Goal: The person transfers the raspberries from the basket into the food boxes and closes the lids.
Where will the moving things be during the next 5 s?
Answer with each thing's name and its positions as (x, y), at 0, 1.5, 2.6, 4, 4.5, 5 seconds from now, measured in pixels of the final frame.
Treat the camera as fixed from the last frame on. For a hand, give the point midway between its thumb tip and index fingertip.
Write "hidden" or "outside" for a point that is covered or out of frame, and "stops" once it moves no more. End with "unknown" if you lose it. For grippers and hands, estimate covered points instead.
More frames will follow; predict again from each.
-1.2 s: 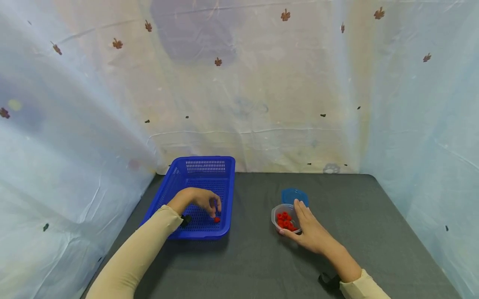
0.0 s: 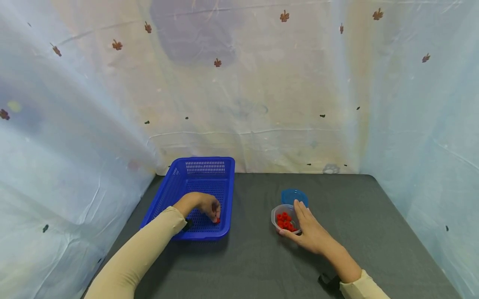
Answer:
red raspberry: (217, 220) (218, 213) (225, 194) (262, 198) (273, 205) (281, 213)
left hand: (212, 221) (212, 214) (221, 196) (260, 201) (271, 208) (278, 216)

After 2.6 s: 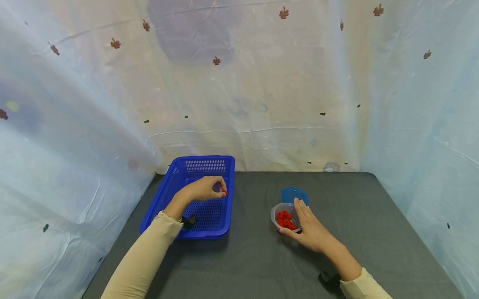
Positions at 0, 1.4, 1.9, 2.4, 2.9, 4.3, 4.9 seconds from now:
red raspberry: (225, 193) (262, 196) (274, 204) (281, 211) (283, 212) hidden hidden
left hand: (221, 195) (260, 200) (271, 207) (279, 214) (281, 214) (282, 187) (282, 194)

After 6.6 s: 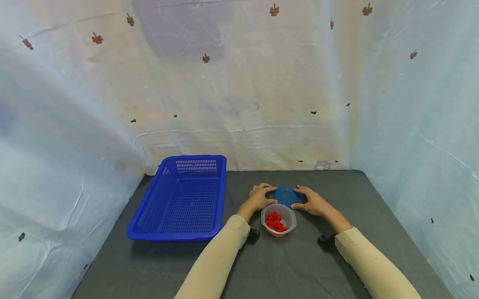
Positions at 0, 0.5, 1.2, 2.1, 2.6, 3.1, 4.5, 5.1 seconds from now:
round blue plastic lid: (286, 197) (283, 195) (282, 192) (279, 186) (278, 186) (278, 186) (278, 191) (279, 197)
left hand: (274, 195) (273, 193) (272, 188) (267, 181) (265, 183) (264, 186) (264, 190) (265, 196)
right hand: (290, 198) (289, 197) (288, 194) (286, 188) (287, 188) (288, 189) (289, 195) (290, 199)

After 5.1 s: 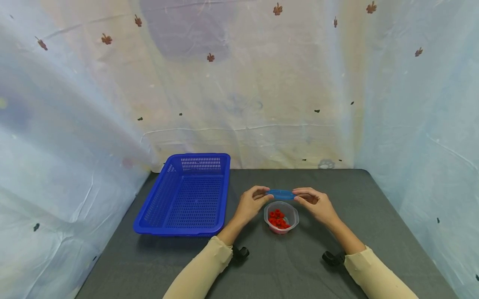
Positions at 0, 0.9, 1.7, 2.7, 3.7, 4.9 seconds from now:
round blue plastic lid: (281, 194) (282, 201) (281, 211) stops
left hand: (268, 194) (268, 200) (267, 212) stops
right hand: (293, 197) (292, 203) (291, 213) (291, 217) stops

